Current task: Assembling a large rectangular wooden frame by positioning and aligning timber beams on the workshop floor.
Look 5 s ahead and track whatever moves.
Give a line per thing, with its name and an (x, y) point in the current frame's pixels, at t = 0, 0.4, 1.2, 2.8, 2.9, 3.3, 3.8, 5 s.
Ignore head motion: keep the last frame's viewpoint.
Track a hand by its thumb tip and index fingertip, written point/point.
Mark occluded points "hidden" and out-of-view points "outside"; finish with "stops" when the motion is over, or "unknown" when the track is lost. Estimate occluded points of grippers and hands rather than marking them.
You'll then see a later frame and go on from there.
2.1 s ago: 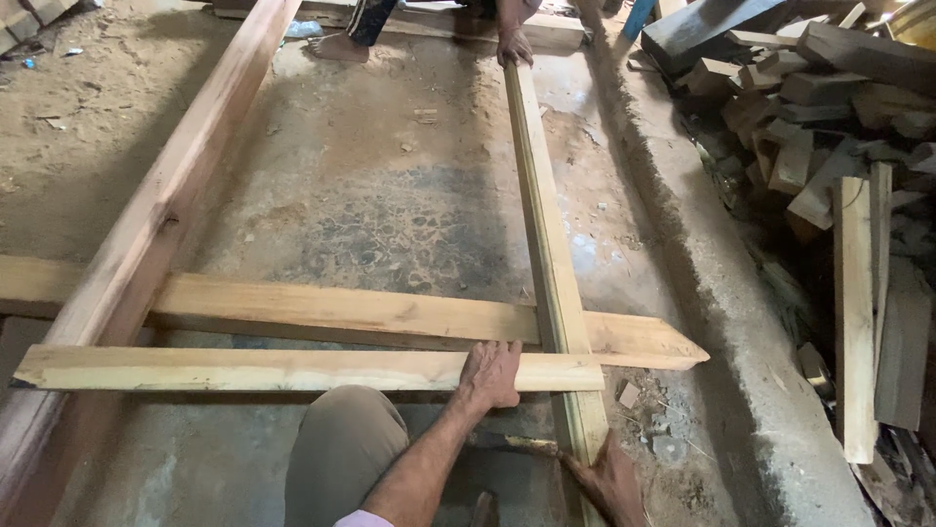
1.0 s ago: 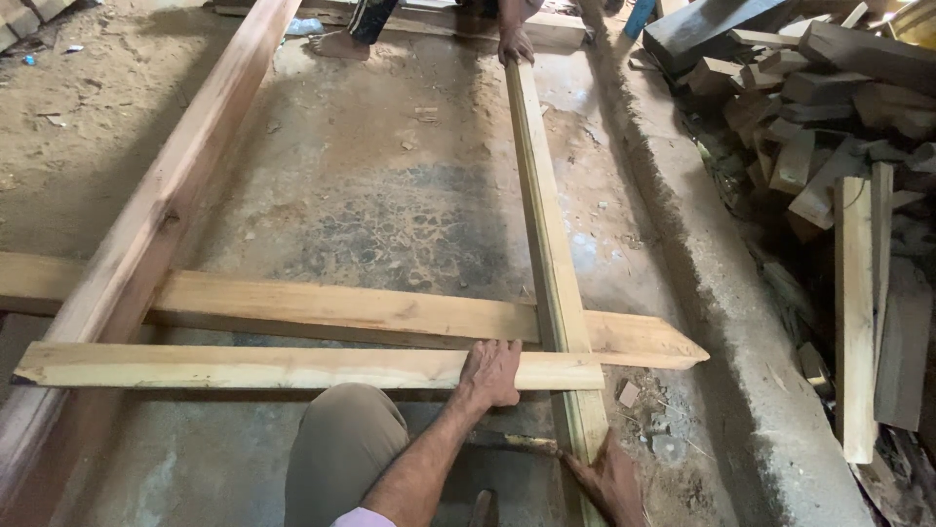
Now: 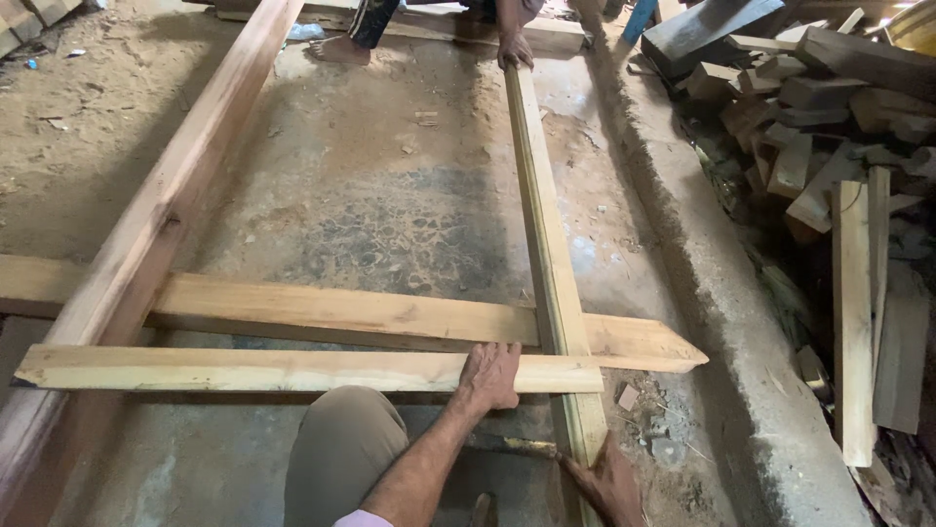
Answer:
short pale wooden crosspiece: (309, 370) (309, 371) (309, 372) (115, 420) (117, 404) hidden hidden (319, 365)
long pale grooved timber beam: (556, 290) (555, 292) (555, 293) (188, 426) (195, 413) (177, 374) (149, 315) (555, 273)
left hand: (505, 393)/(509, 351) (505, 393)/(509, 351) (505, 394)/(509, 351) (358, 425)/(325, 386) (347, 431)/(314, 389) unknown
right hand: (563, 455)/(596, 439) (563, 456)/(599, 438) (563, 458)/(601, 440) (238, 444)/(238, 425) (244, 436)/(249, 417) unknown

